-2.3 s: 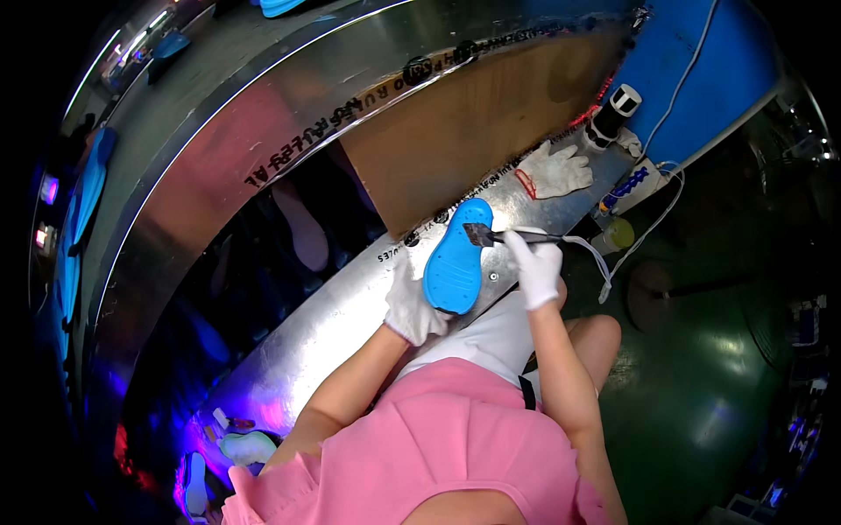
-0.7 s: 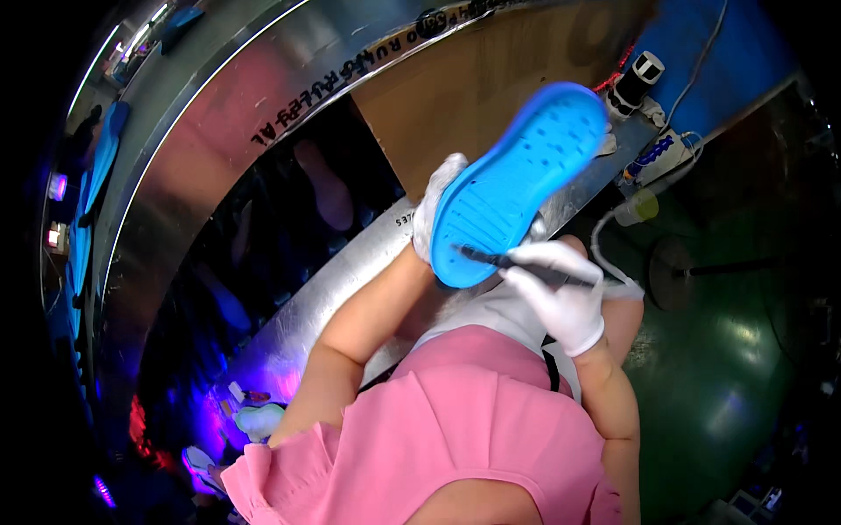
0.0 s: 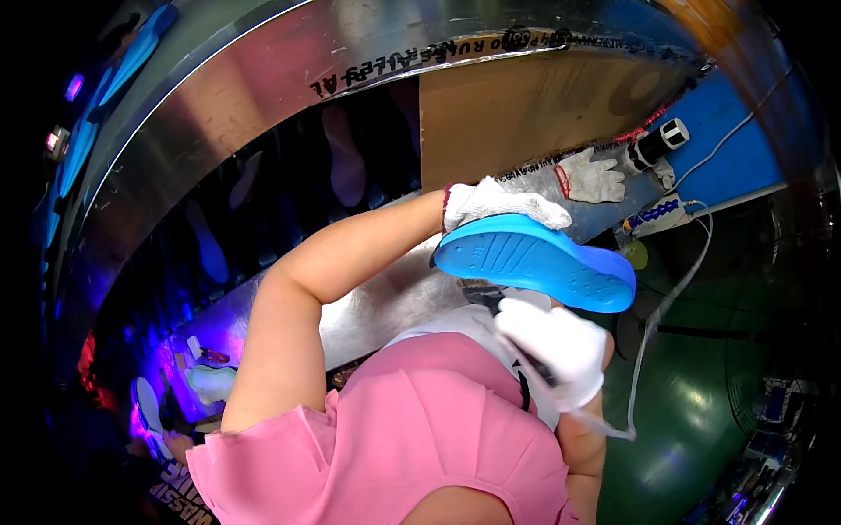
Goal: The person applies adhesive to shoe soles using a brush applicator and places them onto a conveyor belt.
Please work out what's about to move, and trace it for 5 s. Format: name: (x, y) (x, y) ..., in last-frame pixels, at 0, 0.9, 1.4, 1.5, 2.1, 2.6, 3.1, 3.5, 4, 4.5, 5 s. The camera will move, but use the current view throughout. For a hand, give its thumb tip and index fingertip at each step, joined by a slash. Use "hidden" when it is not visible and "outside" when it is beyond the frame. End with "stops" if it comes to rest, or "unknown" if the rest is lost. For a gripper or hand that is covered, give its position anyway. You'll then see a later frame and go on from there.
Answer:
black brush applicator with tube: (532, 361) (578, 325) (585, 345) (602, 346) (564, 313) (586, 298) (559, 260) (525, 284) (555, 276) (552, 288) (531, 336)
blue shoe sole: (536, 262) (531, 221) (514, 183) (468, 82) outside stops
blue shoe sole: (138, 50) (138, 50) (138, 50) (138, 50) (122, 43) (156, 73) (500, 243) (506, 233) (526, 223) (556, 223) (553, 279)
left hand: (527, 213)/(537, 217) (518, 198)/(540, 180) (452, 117)/(546, 165) (351, 4)/(537, 35) (120, 77)/(117, 61) (194, 197)/(172, 218) (473, 300)/(467, 278) (472, 226)/(514, 249) (481, 223)/(545, 263) (491, 194)/(553, 223) (528, 231)/(534, 239)
right hand: (513, 339)/(507, 322) (563, 320)/(571, 304) (557, 359)/(577, 336) (578, 366)/(608, 332) (545, 317)/(562, 297) (580, 300)/(588, 284) (558, 257)/(557, 255) (509, 275)/(518, 271) (539, 282)/(550, 270) (528, 295)/(540, 281) (515, 332)/(517, 314)

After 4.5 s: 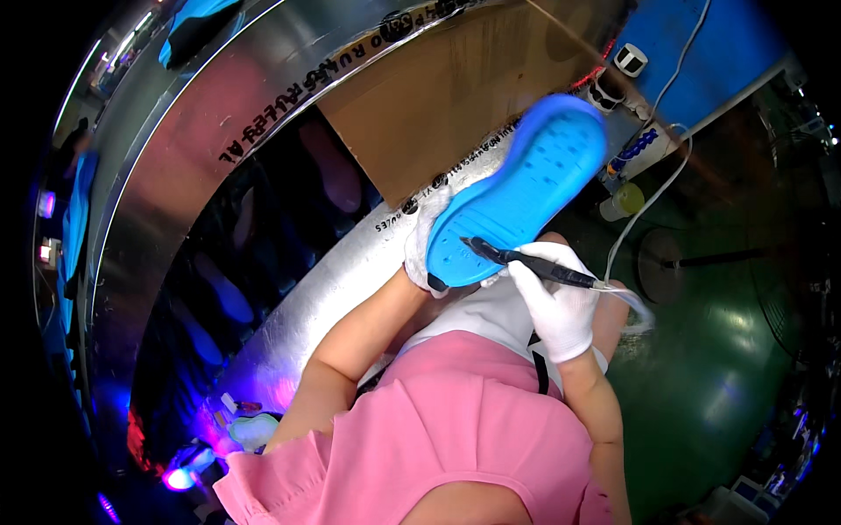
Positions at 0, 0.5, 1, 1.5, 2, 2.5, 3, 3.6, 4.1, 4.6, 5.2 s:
black brush applicator with tube: (532, 264) (517, 321) (540, 318) (567, 305) (510, 304) (535, 286) (561, 270) (542, 234) (532, 249) (490, 287) (517, 268)
blue shoe sole: (519, 194) (536, 253) (530, 235) (514, 211) (481, 190) hidden hidden hidden hidden hidden hidden
blue shoe sole: (78, 210) (78, 210) (78, 210) (78, 210) (78, 210) (78, 210) (87, 201) (464, 240) (481, 236) (469, 221) (471, 192)
left hand: (441, 187)/(514, 196) (493, 212)/(504, 217) (499, 189)/(517, 198) (464, 182)/(494, 170) (415, 196)/(480, 187) (132, 108)/(122, 62) (107, 232)/(96, 228) (448, 283)/(440, 254) (439, 239)/(487, 235) (421, 232)/(477, 219) (398, 189)/(484, 185)
right hand: (509, 277)/(518, 259) (501, 320)/(495, 302) (533, 314)/(526, 299) (564, 306)/(552, 280) (486, 302)/(497, 284) (526, 298)/(539, 273) (554, 280)/(559, 261) (535, 233)/(536, 230) (504, 253)/(514, 238) (475, 285)/(481, 269) (497, 271)/(503, 255)

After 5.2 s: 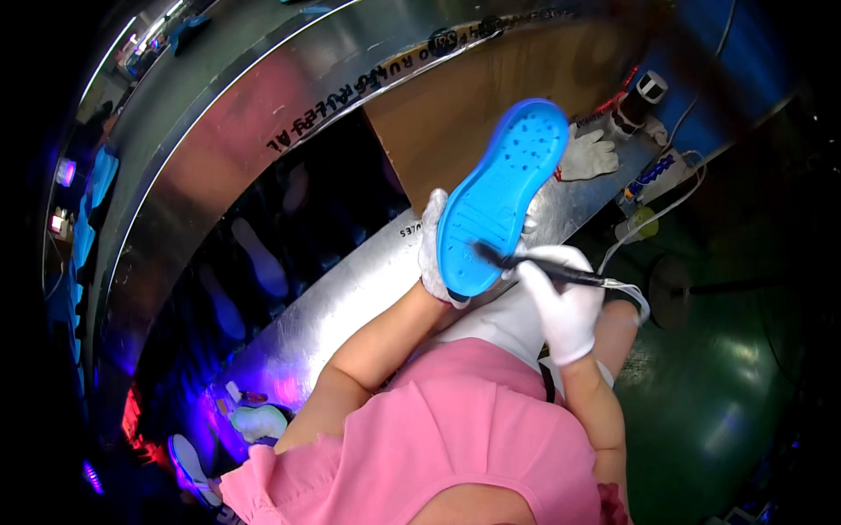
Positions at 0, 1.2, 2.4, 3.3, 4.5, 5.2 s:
black brush applicator with tube: (539, 268) (532, 334) (561, 309) (615, 304) (564, 284) (525, 331)
blue shoe sole: (499, 197) (509, 235) hidden (504, 280) (510, 220) (561, 259)
left hand: (432, 188)/(512, 191) (467, 221)/(495, 190) (120, 137)/(116, 110) (475, 332)/(490, 320) (452, 226)/(531, 242) (513, 218)/(552, 239)
right hand: (520, 270)/(527, 255) (541, 334)/(516, 316) (542, 319)/(558, 300) (608, 292)/(610, 283) (527, 304)/(538, 289) (517, 342)/(513, 328)

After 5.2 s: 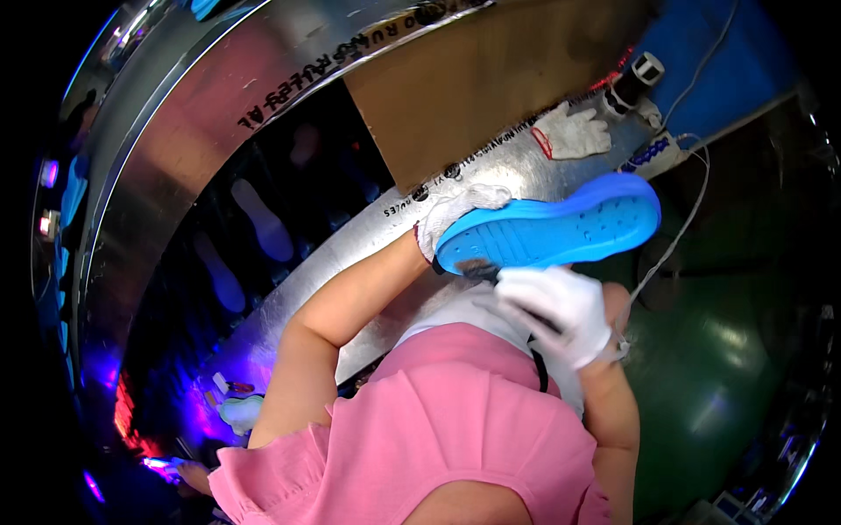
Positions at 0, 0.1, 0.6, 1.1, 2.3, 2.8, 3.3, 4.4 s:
black brush applicator with tube: (515, 299) (502, 321) (529, 320) (554, 312) (523, 286) (555, 295) (575, 268) (547, 232)
blue shoe sole: (549, 230) (544, 233) (537, 232) (528, 212) (507, 172) (303, 73) (120, 51) (120, 51)
blue shoe sole: hidden hidden hidden hidden hidden hidden (55, 198) (492, 215)
left hand: (502, 187)/(540, 210) (504, 192)/(536, 212) (499, 217)/(527, 191) (505, 169)/(517, 168) (442, 159)/(514, 170) unknown
right hand: (507, 310)/(503, 296) (505, 322)/(499, 305) (532, 318)/(524, 299) (555, 311)/(549, 295) (520, 278)/(524, 266) (538, 307)/(554, 285) (567, 277)/(575, 252) (550, 229)/(553, 222)

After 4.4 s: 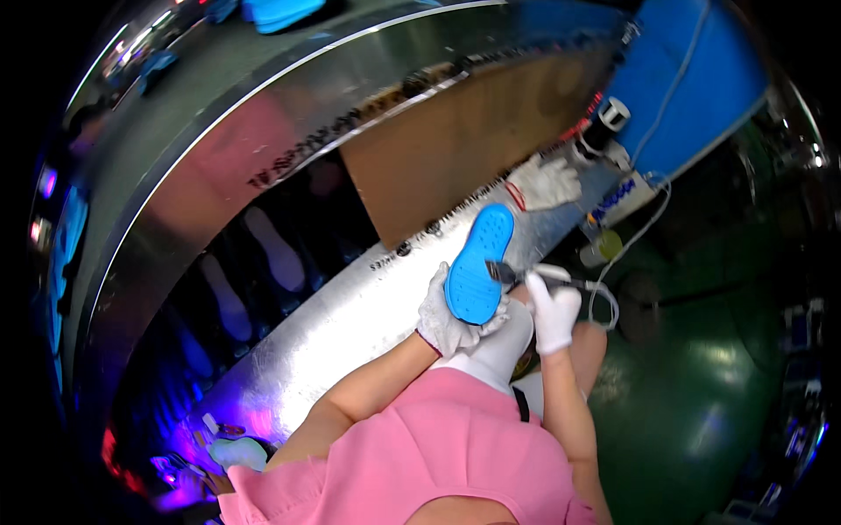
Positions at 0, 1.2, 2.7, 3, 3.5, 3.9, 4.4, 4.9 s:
black brush applicator with tube: (528, 278) (536, 303) (489, 375) (494, 372) (522, 348) (515, 367) (501, 348) (546, 314)
blue shoe sole: (478, 265) (488, 260) (495, 288) (488, 282) (479, 255) (253, 107) (176, 74) (176, 74)
blue shoe sole: hidden hidden hidden hidden hidden hidden (80, 199) (182, 264)
left hand: (446, 265)/(499, 278) (426, 270)/(497, 272) (472, 241)/(484, 247) (456, 268)/(478, 237) (439, 204)/(467, 226) (133, 194)/(277, 94) (78, 232)/(73, 220) (314, 363)/(313, 353)
right hand: (530, 275)/(533, 270) (503, 314)/(512, 300) (485, 368)/(472, 352) (501, 368)/(481, 347) (520, 348)/(510, 329) (490, 383)/(507, 361) (486, 355)/(497, 338) (542, 320)/(552, 304)

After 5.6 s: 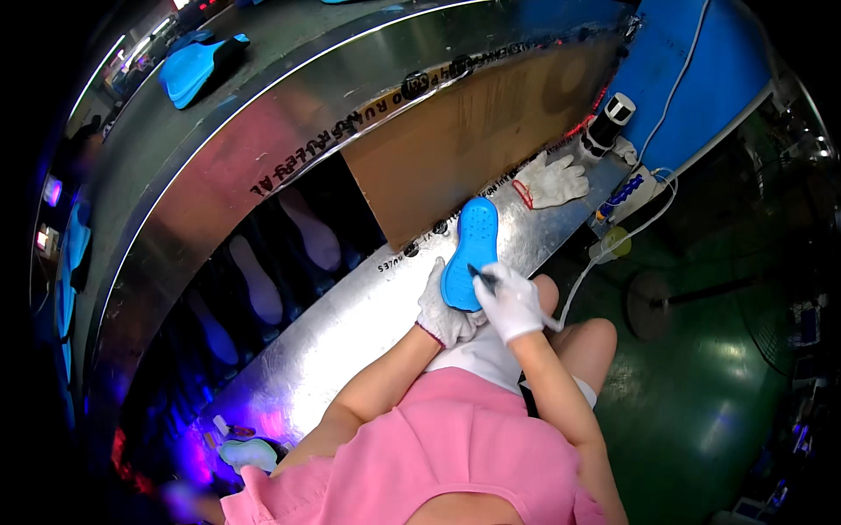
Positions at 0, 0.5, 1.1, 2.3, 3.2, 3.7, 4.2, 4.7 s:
black brush applicator with tube: (497, 285) (536, 286) (514, 308) (504, 367) (564, 329) (490, 332) (525, 338) (553, 308)
blue shoe sole: (470, 255) (488, 255) (488, 240) (492, 277) (476, 262) (485, 238) (306, 146) (132, 84)
blue shoe sole: (76, 234) (76, 234) (76, 234) (76, 234) (76, 234) (76, 234) (76, 234) (94, 207)
left hand: (436, 261)/(482, 269) (440, 260)/(503, 271) (434, 226)/(497, 229) (465, 248)/(486, 228) (419, 229)/(440, 234) (420, 218)/(497, 223) (135, 133)/(123, 74) (117, 249)/(108, 249)
right hand: (480, 280)/(488, 276) (507, 288)/(515, 275) (485, 328)/(491, 313) (508, 358)/(496, 343) (550, 342)/(544, 325) (486, 331)/(489, 320) (510, 346)/(521, 328) (549, 319)/(552, 297)

